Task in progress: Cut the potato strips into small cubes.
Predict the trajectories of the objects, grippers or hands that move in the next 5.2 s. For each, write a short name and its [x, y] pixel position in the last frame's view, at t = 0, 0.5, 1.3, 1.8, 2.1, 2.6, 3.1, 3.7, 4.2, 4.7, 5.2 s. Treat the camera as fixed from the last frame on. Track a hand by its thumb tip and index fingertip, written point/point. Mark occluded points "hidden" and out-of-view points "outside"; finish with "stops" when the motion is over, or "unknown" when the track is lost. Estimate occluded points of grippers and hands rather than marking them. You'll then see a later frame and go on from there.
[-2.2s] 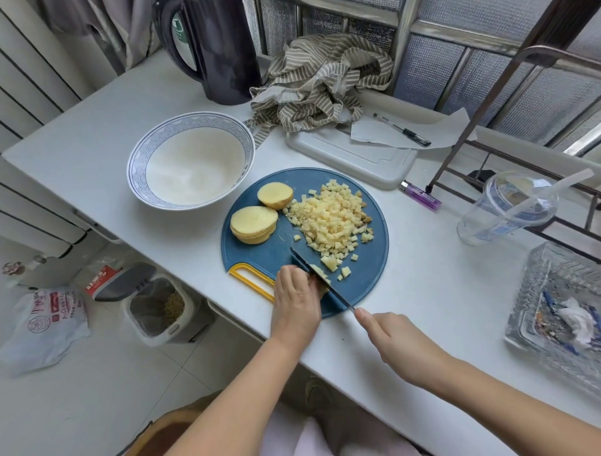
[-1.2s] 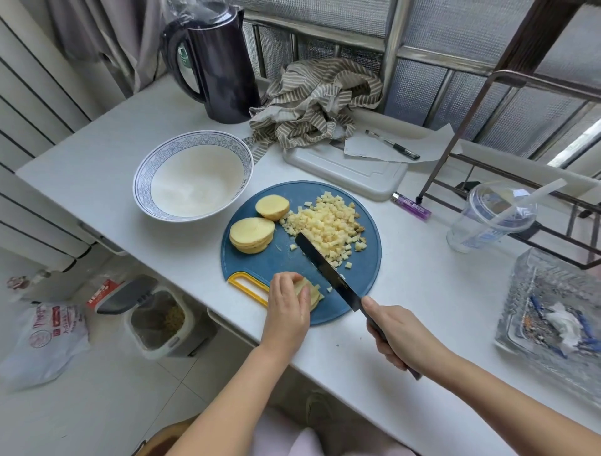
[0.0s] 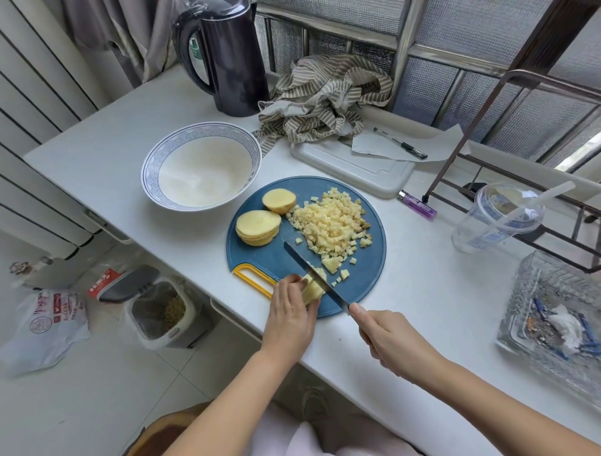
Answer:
black kitchen knife: [336, 297] [331, 300] [329, 300] [346, 291] [340, 298] [337, 307] [328, 303] [323, 303] [340, 297] stops
left hand: [317, 296]/[304, 284] [313, 293]/[301, 285] [309, 291]/[305, 293] [311, 289]/[302, 281] [312, 289]/[299, 281] [312, 293]/[300, 287] [308, 294]/[300, 290] [308, 294]/[302, 291] [310, 289]/[302, 283] [324, 310]/[295, 286] [315, 299]/[301, 277]
right hand: [349, 303]/[374, 340] [344, 309]/[372, 342] [340, 303]/[366, 336] [359, 290]/[377, 331] [352, 299]/[375, 339] [349, 309]/[374, 346] [340, 313]/[367, 348] [334, 305]/[359, 338] [354, 298]/[366, 342] stops

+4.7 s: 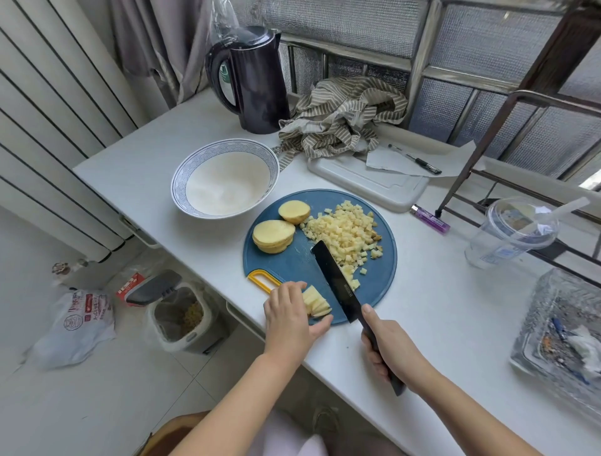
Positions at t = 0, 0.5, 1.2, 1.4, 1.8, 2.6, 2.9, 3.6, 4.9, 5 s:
black kitchen knife: [349, 305] [348, 302] [343, 298] [341, 300] [336, 302] [333, 299] [336, 293] [343, 301] [330, 303] [330, 303]
left hand: [332, 317]/[306, 293] [325, 306]/[312, 284] [334, 299]/[308, 270] [330, 300]/[309, 274] [324, 299]/[311, 284] [321, 294]/[315, 293] [323, 296]/[315, 291] [329, 301]/[314, 285] [322, 301]/[310, 296] [321, 302]/[310, 296]
right hand: [362, 304]/[372, 347] [362, 302]/[374, 346] [356, 301]/[373, 341] [351, 303]/[370, 341] [348, 311]/[372, 348] [339, 307]/[356, 343] [345, 302]/[360, 338] [354, 305]/[372, 344] [339, 304]/[356, 339] [339, 303]/[354, 340]

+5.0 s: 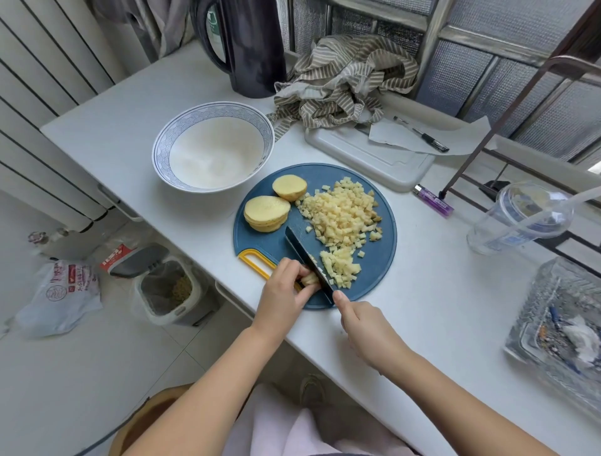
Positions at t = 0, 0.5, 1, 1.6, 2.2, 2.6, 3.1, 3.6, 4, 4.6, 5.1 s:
black kitchen knife: [326, 288] [344, 288] [331, 289] [327, 291] [328, 291] [327, 293] [327, 289] [338, 288] [338, 289] [332, 290] [332, 290]
left hand: [316, 285]/[305, 279] [319, 286]/[309, 276] [313, 285]/[301, 272] [313, 284]/[304, 281] [314, 283]/[305, 282] [314, 283]/[305, 282] [315, 282]/[307, 281] [317, 289]/[303, 297] [320, 289]/[313, 292] [320, 286]/[299, 275] [318, 282]/[305, 276]
right hand: [336, 288]/[350, 326] [356, 287]/[367, 332] [343, 295]/[355, 335] [339, 293]/[354, 334] [337, 294]/[353, 334] [338, 294]/[357, 328] [338, 286]/[355, 325] [349, 286]/[360, 327] [350, 286]/[359, 327] [343, 288]/[359, 327] [343, 290]/[362, 325]

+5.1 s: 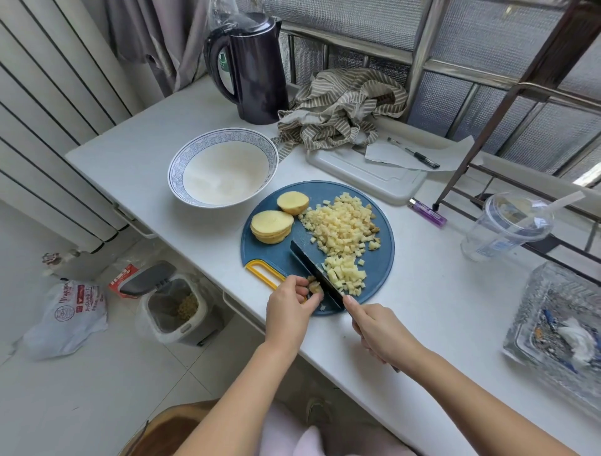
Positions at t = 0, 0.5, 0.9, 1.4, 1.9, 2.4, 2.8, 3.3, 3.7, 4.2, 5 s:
black kitchen knife: [333, 295] [340, 293] [336, 301] [335, 302] [334, 301] [333, 299] [335, 299] [335, 298] [334, 298] [349, 289] [353, 279]
bunch of potato strips: [314, 286] [314, 287] [314, 288] [314, 290] [316, 290] [315, 291] [315, 288] [316, 289] [315, 290] [313, 283] [325, 268]
left hand: [320, 289]/[308, 283] [300, 279]/[304, 273] [312, 285]/[302, 281] [318, 289]/[306, 286] [317, 289]/[307, 288] [320, 299]/[308, 291] [324, 295]/[309, 292] [323, 294]/[309, 292] [322, 295]/[308, 292] [317, 284]/[309, 288] [330, 287]/[317, 285]
right hand: [344, 294]/[363, 328] [348, 289]/[369, 325] [348, 299]/[367, 342] [344, 302]/[362, 343] [343, 300]/[360, 340] [343, 296]/[357, 337] [345, 299]/[360, 337] [344, 297]/[361, 333] [345, 296]/[363, 332] [359, 286]/[374, 325] [364, 279]/[376, 319]

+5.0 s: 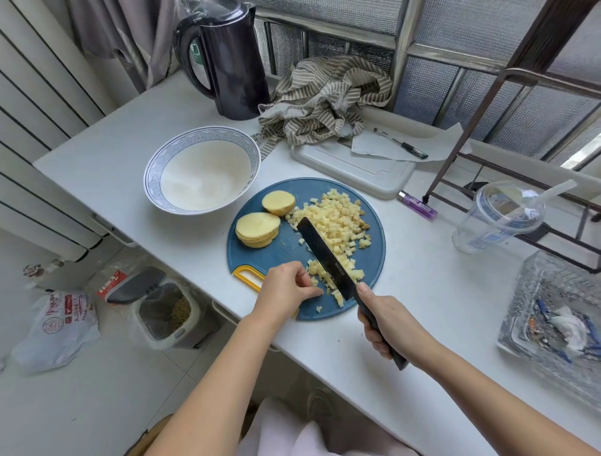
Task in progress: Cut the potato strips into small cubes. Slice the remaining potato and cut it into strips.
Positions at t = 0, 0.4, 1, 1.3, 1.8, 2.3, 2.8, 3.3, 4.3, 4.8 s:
black kitchen knife: [344, 283] [338, 288] [348, 266] [356, 257] [360, 265] [381, 262] [373, 278] [345, 310] [356, 265] [374, 217]
left hand: [321, 290]/[307, 289] [307, 283]/[298, 286] [331, 245]/[315, 256] [316, 238]/[313, 249] [357, 277]/[366, 247] [336, 256]/[337, 230] [283, 227]/[289, 211] [281, 238]/[298, 218] [290, 226]/[290, 220] [271, 229]/[255, 203]
right hand: [355, 283]/[369, 323] [349, 287]/[366, 327] [360, 262]/[365, 307] [369, 254]/[374, 297] [360, 276]/[389, 273] [384, 276]/[416, 269] [387, 270]/[415, 303] [355, 298]/[385, 325] [367, 253]/[391, 281] [386, 210]/[403, 241]

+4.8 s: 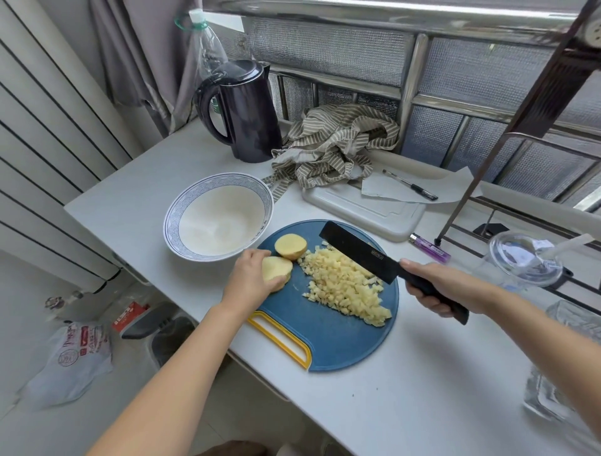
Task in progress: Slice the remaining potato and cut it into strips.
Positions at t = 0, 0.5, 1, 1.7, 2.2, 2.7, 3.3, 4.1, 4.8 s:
black kitchen knife: [385, 267] [358, 279] [352, 287] [338, 293] [330, 295] [335, 294] [344, 306] [337, 303] [310, 327]
stack of large potato slices: [274, 272] [276, 270] [267, 253] [261, 268] [262, 268] [270, 274] [289, 299] [272, 266] [267, 295]
left hand: [283, 275]/[268, 248] [283, 292]/[275, 256] [275, 273]/[272, 256] [278, 263]/[282, 254] [285, 289]/[280, 265] [291, 295]/[281, 280] [308, 318]/[288, 288] [287, 286]/[279, 259] [278, 328]/[274, 288]
right hand: [397, 261]/[416, 292] [368, 280]/[388, 322] [360, 290]/[368, 334] [346, 300]/[345, 344] [337, 300]/[335, 342] [343, 301]/[344, 345] [354, 313]/[354, 357] [347, 309]/[348, 355] [319, 335]/[333, 375]

